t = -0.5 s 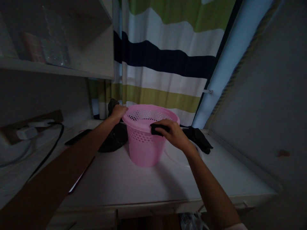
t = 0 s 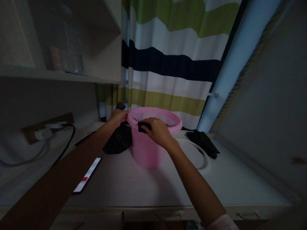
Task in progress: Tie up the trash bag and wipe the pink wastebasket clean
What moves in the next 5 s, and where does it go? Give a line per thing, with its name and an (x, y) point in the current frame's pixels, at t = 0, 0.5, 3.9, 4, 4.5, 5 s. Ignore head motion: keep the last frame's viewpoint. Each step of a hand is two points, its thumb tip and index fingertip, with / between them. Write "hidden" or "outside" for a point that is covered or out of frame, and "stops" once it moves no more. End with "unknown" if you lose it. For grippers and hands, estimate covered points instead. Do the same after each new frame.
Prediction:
black wiping cloth: (143, 127) (126, 116) (145, 131) (148, 131) (181, 128) (166, 132)
left hand: (132, 112)/(129, 112) (129, 112)/(126, 113) (134, 116)/(135, 113) stops
right hand: (143, 126)/(141, 123) (128, 113)/(129, 112) (144, 131)/(140, 126) (146, 132)/(141, 126) (180, 128)/(175, 126) (160, 131)/(160, 130)

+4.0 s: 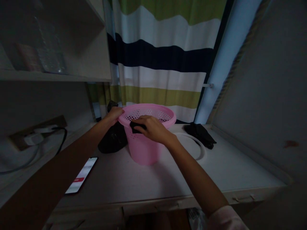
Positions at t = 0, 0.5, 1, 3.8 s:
black wiping cloth: (137, 127) (172, 121) (156, 127) (169, 123)
right hand: (135, 128)/(130, 122) (171, 121)/(166, 120) (149, 126)/(151, 125) (164, 122)/(162, 123)

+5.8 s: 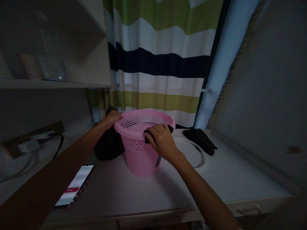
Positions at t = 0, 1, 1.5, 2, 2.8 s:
black wiping cloth: (152, 135) (169, 130) (172, 127) (172, 129) (172, 125)
right hand: (146, 134)/(147, 134) (168, 125)/(165, 131) (171, 120)/(170, 127) (171, 123)/(169, 129) (172, 120)/(170, 127)

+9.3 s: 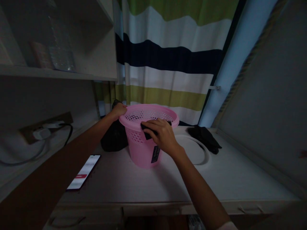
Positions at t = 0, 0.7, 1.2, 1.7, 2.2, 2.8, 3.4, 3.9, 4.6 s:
black wiping cloth: (149, 131) (176, 123) (176, 126) (176, 116) (178, 123) (177, 117) (160, 131) (162, 131) (176, 124)
right hand: (145, 131)/(141, 124) (174, 118)/(172, 124) (175, 120)/(172, 126) (178, 110)/(176, 118) (177, 118)/(174, 124) (179, 112)/(176, 119) (162, 123)/(160, 130) (164, 121)/(162, 128) (175, 118)/(174, 127)

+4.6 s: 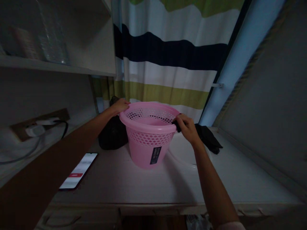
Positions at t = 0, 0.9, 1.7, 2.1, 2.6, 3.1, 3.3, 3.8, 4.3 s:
pink plastic wastebasket: (149, 134) (151, 134) (151, 134) (153, 134) (150, 134) (146, 134) (143, 134) (141, 159) (149, 154)
black wiping cloth: (177, 123) (178, 115) (180, 122) (175, 113) (180, 122) (177, 126) (176, 134) (188, 158) hidden
left hand: (128, 109)/(134, 108) (130, 109)/(136, 108) (130, 109)/(136, 108) (130, 109)/(137, 108) (130, 109)/(136, 107) (126, 109)/(127, 110) (122, 114)/(121, 116) (108, 176)/(114, 163) (134, 194)/(130, 171)
right hand: (176, 117)/(174, 126) (178, 109)/(177, 117) (177, 118)/(177, 125) (175, 109)/(175, 115) (179, 117)/(177, 125) (179, 120)/(177, 129) (177, 128)/(177, 137) (180, 160)/(183, 167) unknown

